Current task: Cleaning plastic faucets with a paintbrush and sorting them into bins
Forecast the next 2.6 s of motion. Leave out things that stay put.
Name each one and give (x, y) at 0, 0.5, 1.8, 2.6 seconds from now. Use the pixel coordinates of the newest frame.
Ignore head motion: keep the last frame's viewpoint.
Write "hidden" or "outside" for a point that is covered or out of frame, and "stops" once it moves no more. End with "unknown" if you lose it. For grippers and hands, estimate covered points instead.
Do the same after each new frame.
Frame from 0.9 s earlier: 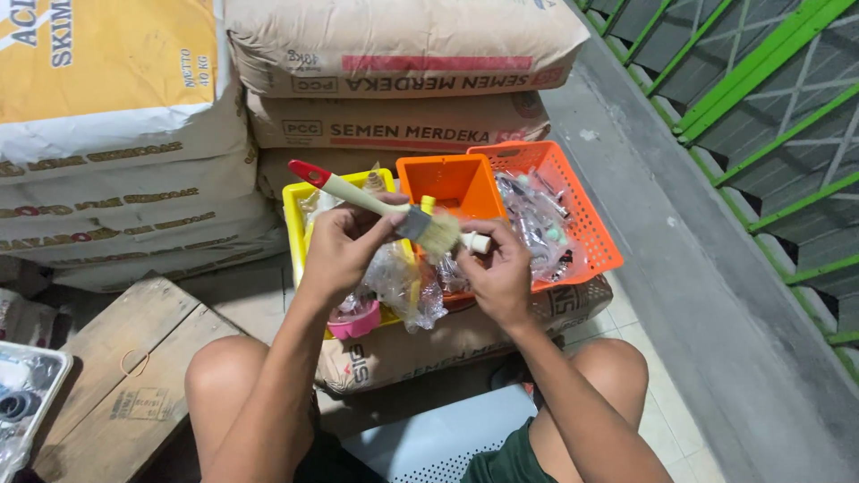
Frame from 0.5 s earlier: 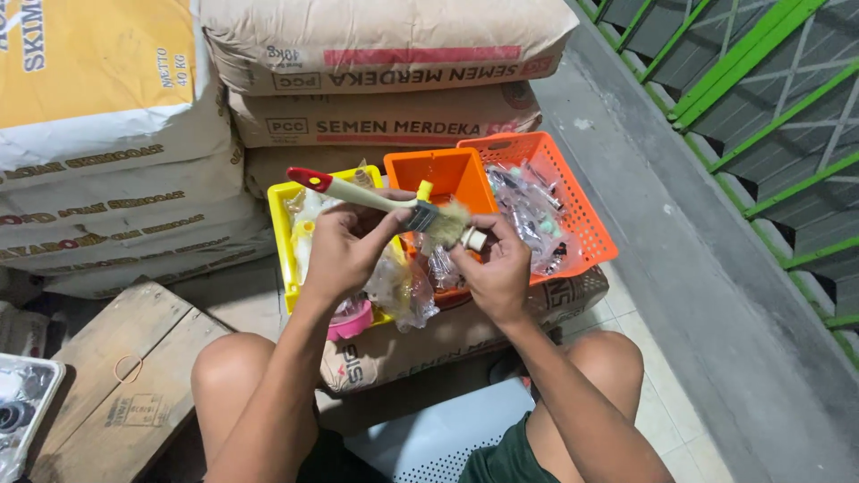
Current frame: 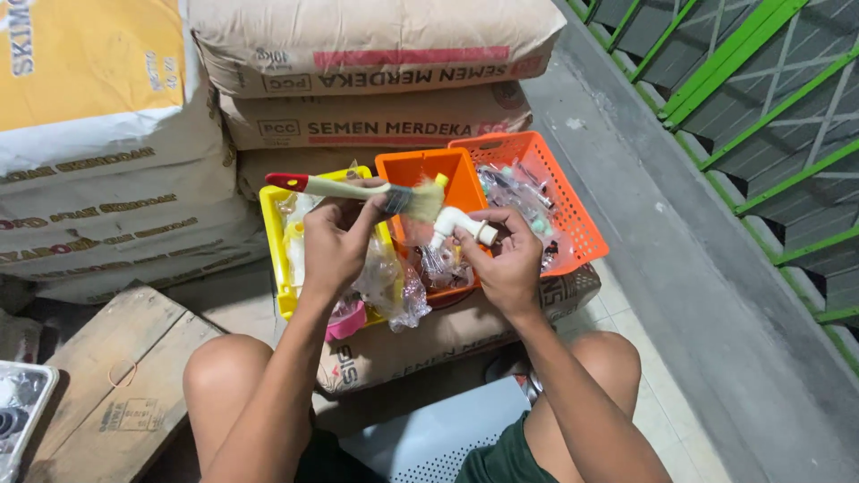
paintbrush with cream and red handle: (357, 192) (366, 199) stops

